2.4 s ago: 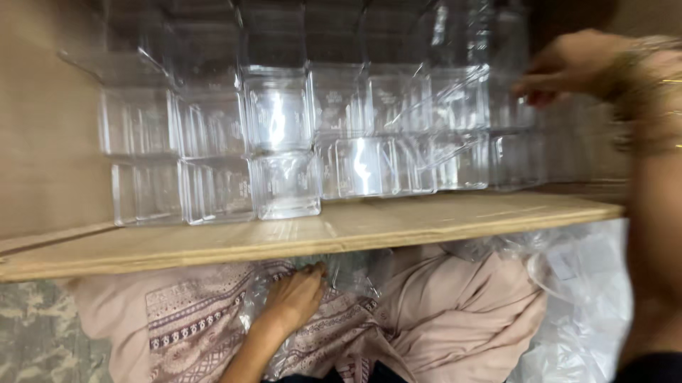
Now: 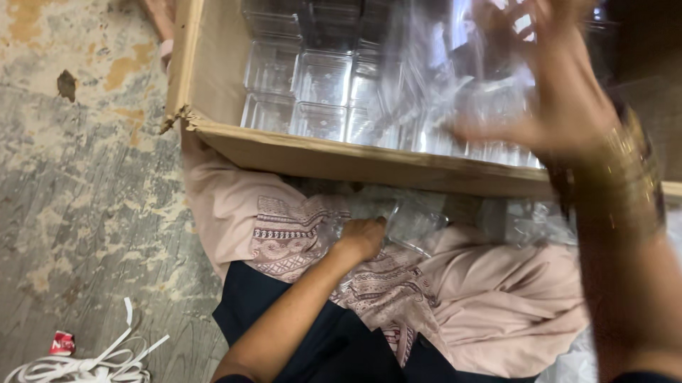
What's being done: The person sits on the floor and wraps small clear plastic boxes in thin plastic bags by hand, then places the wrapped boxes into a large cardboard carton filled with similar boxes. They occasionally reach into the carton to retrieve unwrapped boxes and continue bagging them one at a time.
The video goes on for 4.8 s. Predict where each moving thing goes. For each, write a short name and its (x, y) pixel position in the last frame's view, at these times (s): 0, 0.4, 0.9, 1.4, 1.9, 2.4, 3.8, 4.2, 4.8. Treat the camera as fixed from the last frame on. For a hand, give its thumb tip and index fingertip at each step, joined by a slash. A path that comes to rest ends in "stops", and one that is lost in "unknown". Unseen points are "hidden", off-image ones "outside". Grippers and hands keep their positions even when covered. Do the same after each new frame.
clear plastic box: (485, 74) (430, 235) stops
clear plastic box: hidden hidden hidden hidden (519, 207) (405, 315) (410, 325) (407, 324) (407, 331)
thin clear plastic bag: (339, 236) (334, 242) (335, 236) (331, 238) (307, 255) (349, 353) stops
left hand: (375, 237)/(378, 227) (374, 236)/(374, 226) (381, 235)/(375, 226) (378, 235)/(377, 228) (352, 219)/(356, 218) (384, 331)/(372, 231) (380, 320)/(397, 248) (376, 318)/(396, 253) (377, 333)/(395, 257)
right hand: (479, 185)/(539, 60) (424, 260)/(453, 215) (541, 18)/outside (547, 16)/outside (490, 253)/(531, 184) (385, 335)/(422, 296) (392, 347)/(425, 267) (385, 348)/(415, 270) (386, 353)/(415, 278)

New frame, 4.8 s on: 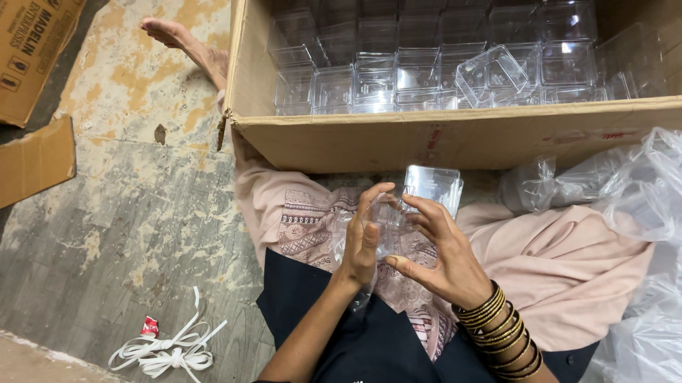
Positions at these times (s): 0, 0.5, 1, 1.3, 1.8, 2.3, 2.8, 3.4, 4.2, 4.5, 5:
clear plastic box: (394, 226) (396, 224) (394, 225) (403, 224) (443, 184) (451, 192) (451, 192) (451, 192) (451, 192) (451, 192) (439, 196)
thin clear plastic bag: hidden hidden hidden hidden (383, 226) (387, 228) (415, 240) (410, 242) (419, 254) (433, 281) (451, 231)
thin clear plastic bag: (354, 261) (360, 268) (359, 270) (377, 270) (374, 219) (384, 208) (377, 202) (365, 231) (366, 242) (359, 234) (391, 214)
left hand: (369, 228)/(391, 187) (375, 224)/(392, 187) (373, 221)/(396, 185) (366, 225)/(399, 179) (375, 214)/(380, 173) (399, 211)/(393, 181) (395, 203)/(399, 200) (422, 228)/(421, 227) (425, 235)/(419, 247) (410, 227)/(413, 247) (407, 202)/(409, 170)
right hand: (390, 266)/(406, 197) (398, 263)/(416, 192) (399, 265)/(413, 195) (411, 248)/(436, 178) (431, 204)/(442, 155) (414, 242)/(444, 194) (463, 214)/(465, 214) (448, 234)/(452, 228) (461, 234)/(457, 232) (482, 255)/(473, 238) (478, 204)/(470, 169)

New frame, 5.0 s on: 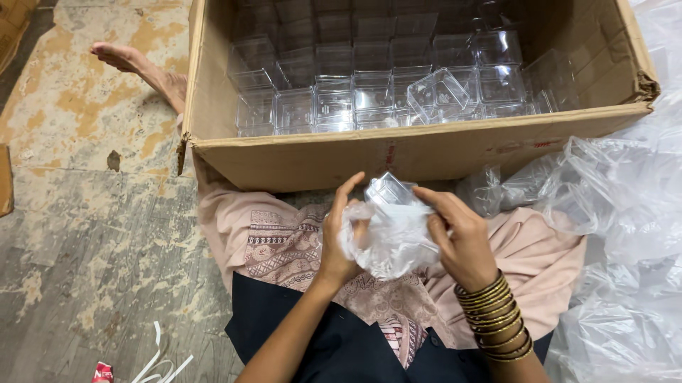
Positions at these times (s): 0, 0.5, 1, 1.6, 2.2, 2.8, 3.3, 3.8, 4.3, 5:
clear plastic box: (392, 207) (385, 221) (440, 264) (446, 233) (451, 205) stops
thin clear plastic bag: (394, 239) (384, 223) (436, 258) (447, 230) (458, 201) stops
thin clear plastic bag: (353, 229) (354, 202) (367, 229) (385, 238) (389, 240) (390, 255) (380, 260) stops
left hand: (367, 216)/(367, 185) (366, 203)/(367, 190) (396, 229)/(399, 212) (382, 222)/(419, 210) (383, 229)/(403, 212) (390, 227)/(389, 227) (390, 227)/(392, 227) (390, 229)/(395, 228) (389, 224)/(390, 230) (394, 235)/(393, 234)
right hand: (432, 213)/(422, 181) (406, 212)/(395, 187) (501, 218)/(490, 216) (498, 221)/(529, 188) (407, 236)/(414, 223) (412, 226)/(406, 233) (404, 235)/(404, 232) (409, 231)/(408, 230) (404, 235)/(401, 231) (410, 231)/(405, 233)

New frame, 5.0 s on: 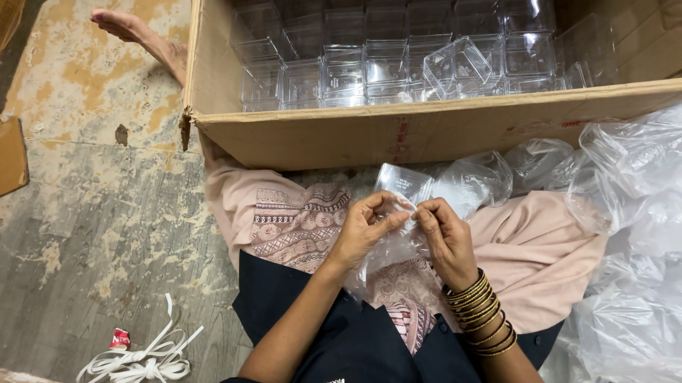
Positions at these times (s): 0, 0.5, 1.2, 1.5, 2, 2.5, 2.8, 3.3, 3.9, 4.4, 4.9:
thin clear plastic bag: (392, 240) (392, 242) (390, 246) (391, 248) (391, 252) (393, 253) (395, 254) (397, 241) (385, 246) stops
left hand: (403, 217)/(401, 216) (400, 212)/(401, 210) (405, 216)/(400, 218) (404, 218)/(403, 213) (409, 229)/(404, 215) (410, 231)/(402, 210) (407, 223)/(399, 225) (403, 225)/(398, 227) (398, 219)/(400, 218) (389, 212)/(383, 229) (397, 217)/(392, 223)
right hand: (420, 213)/(414, 216) (414, 218)/(413, 213) (413, 221)/(415, 215) (420, 220)/(422, 211) (417, 223)/(416, 216) (414, 222)/(415, 218) (426, 210)/(420, 210) (422, 211)/(418, 220) (413, 219)/(411, 214) (397, 232)/(399, 225) (403, 227)/(405, 219)

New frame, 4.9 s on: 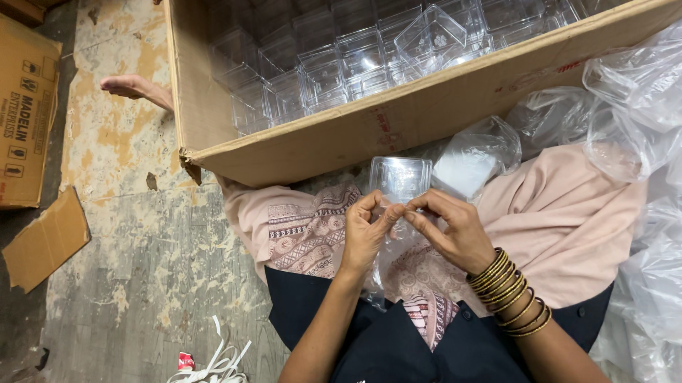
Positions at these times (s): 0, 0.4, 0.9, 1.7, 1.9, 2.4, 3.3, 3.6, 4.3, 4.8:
clear plastic box: (401, 180) (401, 180) (401, 180) (404, 184) (399, 203) (389, 229) (669, 73) hidden hidden hidden
clear plastic box: (469, 165) (469, 165) (469, 165) (469, 165) (469, 165) (469, 165) (469, 165) (469, 165) (504, 153) outside
thin clear plastic bag: (477, 159) (477, 159) (477, 159) (477, 159) (477, 159) (477, 159) (477, 159) (477, 159) (501, 152) outside
thin clear plastic bag: (396, 240) (402, 239) (400, 241) (403, 201) (397, 209) (387, 235) (670, 72) hidden hidden hidden
left hand: (401, 207)/(399, 213) (402, 213)/(402, 215) (382, 217)/(391, 226) (395, 179)/(393, 155) (385, 181)/(386, 173) (378, 202)/(379, 195) (377, 199)/(377, 194) (379, 181)/(365, 166) (373, 185)/(384, 180) (366, 178)/(376, 181)
right hand: (410, 216)/(411, 207) (421, 205)/(422, 201) (428, 209)/(422, 210) (419, 213)/(424, 188) (426, 213)/(425, 181) (421, 219)/(406, 189) outside (639, 116)/outside (495, 178)/(541, 129) outside

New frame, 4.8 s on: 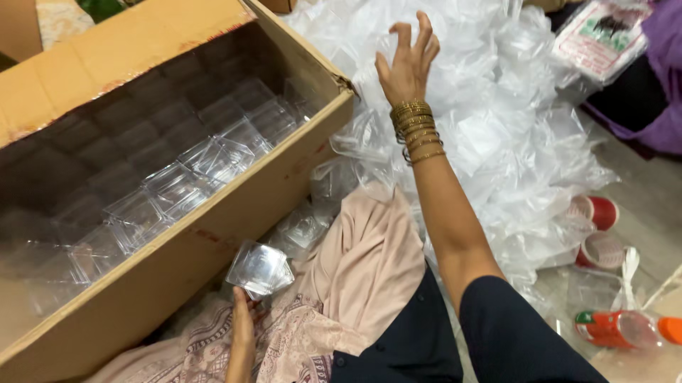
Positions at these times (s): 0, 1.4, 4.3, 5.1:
white milk bags packet with cow print: (600, 39) (600, 39) (511, 134) (406, 220)
left hand: (235, 287)/(249, 285) (241, 286)/(253, 285) outside/(31, 361) (357, 258)/(354, 236)
right hand: (378, 51)/(394, 26) (324, 205)/(316, 189) (511, 188)/(534, 169) (508, 214)/(508, 209)

